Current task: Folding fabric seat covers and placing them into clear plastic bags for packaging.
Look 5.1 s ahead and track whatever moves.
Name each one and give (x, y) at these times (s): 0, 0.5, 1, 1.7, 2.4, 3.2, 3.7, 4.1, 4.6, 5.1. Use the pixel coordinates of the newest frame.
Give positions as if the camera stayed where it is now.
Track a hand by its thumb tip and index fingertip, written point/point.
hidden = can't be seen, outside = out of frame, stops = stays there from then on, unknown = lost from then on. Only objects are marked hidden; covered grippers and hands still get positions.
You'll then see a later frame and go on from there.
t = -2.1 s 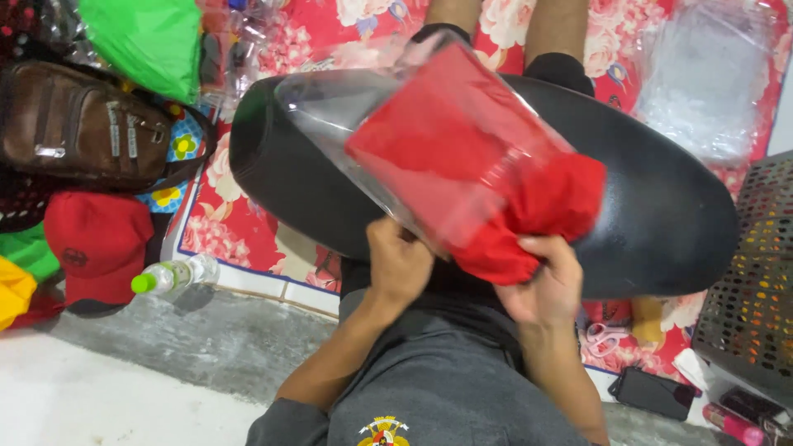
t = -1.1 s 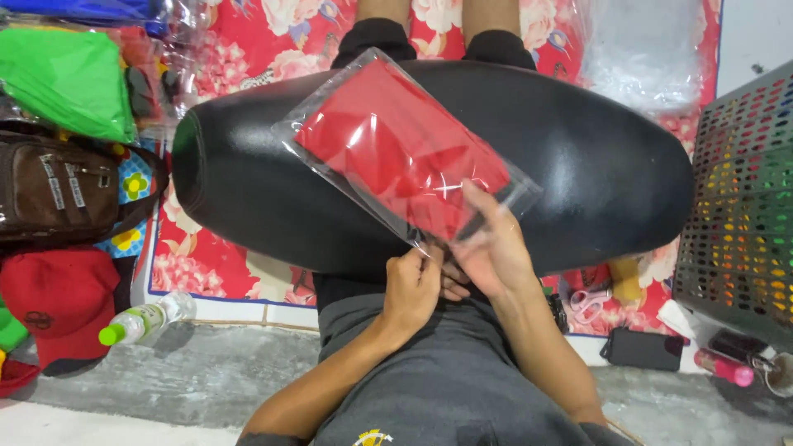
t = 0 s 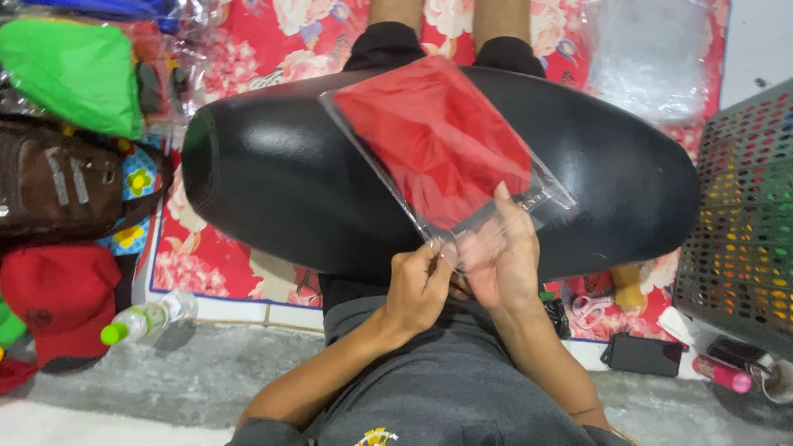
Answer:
red fabric seat cover: (434, 142) (482, 160) (482, 160) (477, 149) (468, 145) (465, 150) (463, 151) (462, 150) (463, 152) (472, 159)
clear plastic bag: (444, 155) (489, 176) (488, 179) (487, 176) (480, 172) (478, 174) stops
left hand: (455, 246)/(458, 271) (487, 277)/(497, 299) (483, 315)/(477, 314) (548, 273)/(577, 220) (541, 264)/(557, 226) (542, 259)/(551, 229) (544, 257)/(550, 228) (535, 258)/(556, 221) (543, 261)/(550, 227) (446, 233)/(434, 236)
right hand: (498, 192)/(496, 221) (534, 205)/(530, 227) (534, 234)/(527, 224) (598, 294)/(579, 287) (517, 174)/(511, 162) (457, 170)/(435, 133) (437, 170)/(412, 129) (439, 164)/(433, 98) (484, 138)/(477, 87) (572, 213)/(573, 218)

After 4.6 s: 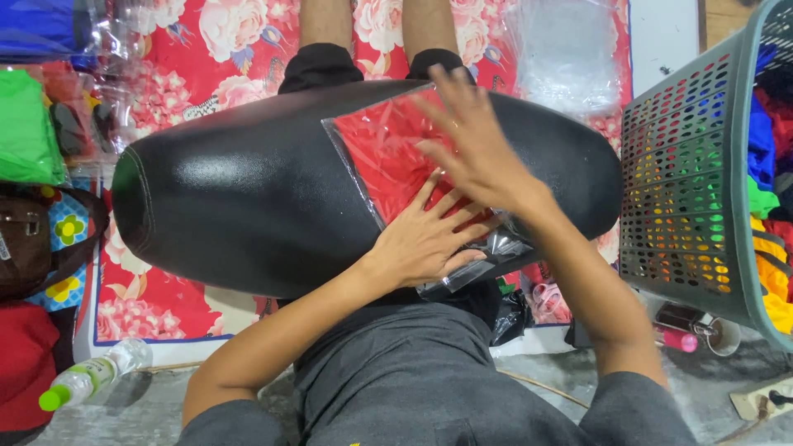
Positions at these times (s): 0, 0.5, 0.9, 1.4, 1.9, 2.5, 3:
red fabric seat cover: (403, 161) (412, 167) (416, 167) (413, 177) (386, 172) (377, 162) (322, 152)
clear plastic bag: (419, 183) (421, 185) (422, 185) (416, 196) (381, 186) (362, 182) (297, 160)
left hand: (491, 257)/(494, 223) (395, 242)/(385, 247) (427, 258)/(415, 263) (404, 248)/(398, 253) (330, 243)/(327, 247) (306, 257)/(345, 229) (256, 194)/(247, 189)
right hand: (419, 146)/(405, 98) (512, 206)/(514, 211) (483, 227)/(496, 222) (479, 247)/(494, 219) (421, 246)/(400, 244) (374, 225)/(376, 205) (333, 331)/(320, 296)

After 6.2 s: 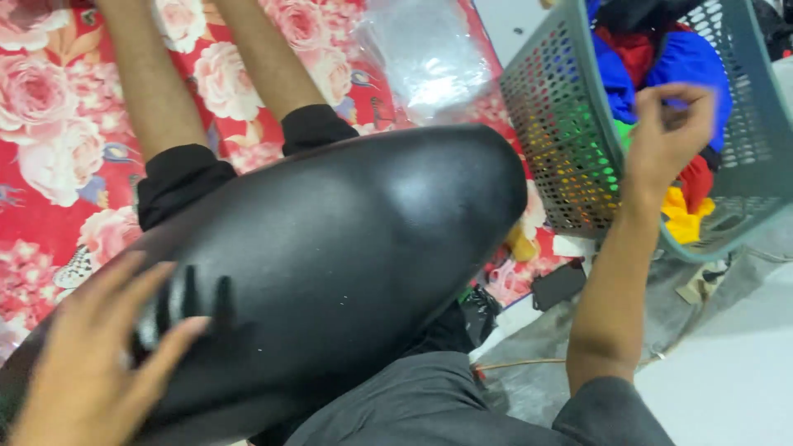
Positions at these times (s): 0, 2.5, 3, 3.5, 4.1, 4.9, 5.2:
blue fabric seat cover: (688, 72) hidden (520, 133) (328, 246) (330, 274) (292, 280) (276, 305)
left hand: (195, 328)/(166, 265) (335, 300)/(295, 269) (515, 325)/(470, 233) outside outside outside outside

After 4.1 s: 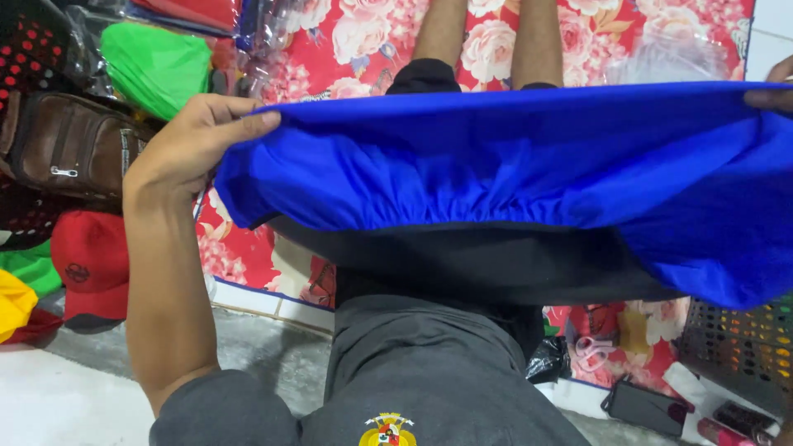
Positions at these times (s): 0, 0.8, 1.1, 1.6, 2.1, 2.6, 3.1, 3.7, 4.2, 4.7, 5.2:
blue fabric seat cover: (508, 161) (482, 145) (469, 144) (474, 138) (499, 162) (507, 168) (502, 171) (502, 170) (502, 166) (507, 163) (511, 163)
left hand: (277, 122)/(288, 126) (241, 150)/(240, 147) (225, 113)/(232, 130) (365, 175)/(363, 159) (469, 203)/(472, 196) (501, 242)/(498, 194) (463, 176)/(468, 221) (474, 230)/(474, 216) (471, 209)/(460, 225) (448, 194)/(442, 209) (479, 210)/(484, 215)
right hand: (719, 118)/(744, 100) (565, 216)/(569, 199) (634, 235)/(627, 229) (495, 210)/(490, 196) (496, 211)/(493, 203) (488, 206)/(493, 222) (495, 224)/(485, 229) (493, 227)/(498, 213) (508, 219)/(501, 233) (497, 208)/(497, 212) (507, 219)/(506, 219)

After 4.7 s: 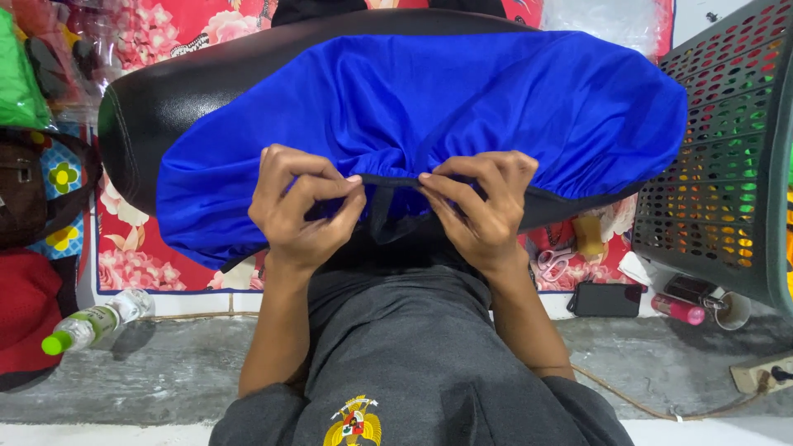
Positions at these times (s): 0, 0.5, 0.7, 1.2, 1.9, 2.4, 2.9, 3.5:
blue fabric seat cover: (421, 114) (426, 113) (434, 113) (443, 119) (440, 123) (436, 118) (435, 120) (421, 125)
left hand: (359, 170)/(355, 190) (401, 183)/(405, 190) (399, 180)/(401, 196) (364, 188)/(369, 207) (383, 183)/(375, 194) (339, 162)/(342, 189) (362, 170)/(369, 181) (446, 193)/(450, 184)
right hand: (421, 174)/(422, 180) (437, 182)/(434, 185) (465, 174)/(456, 176) (526, 177)/(521, 190) (476, 185)/(475, 188) (499, 157)/(493, 177) (475, 178)/(473, 178) (503, 178)/(502, 187)

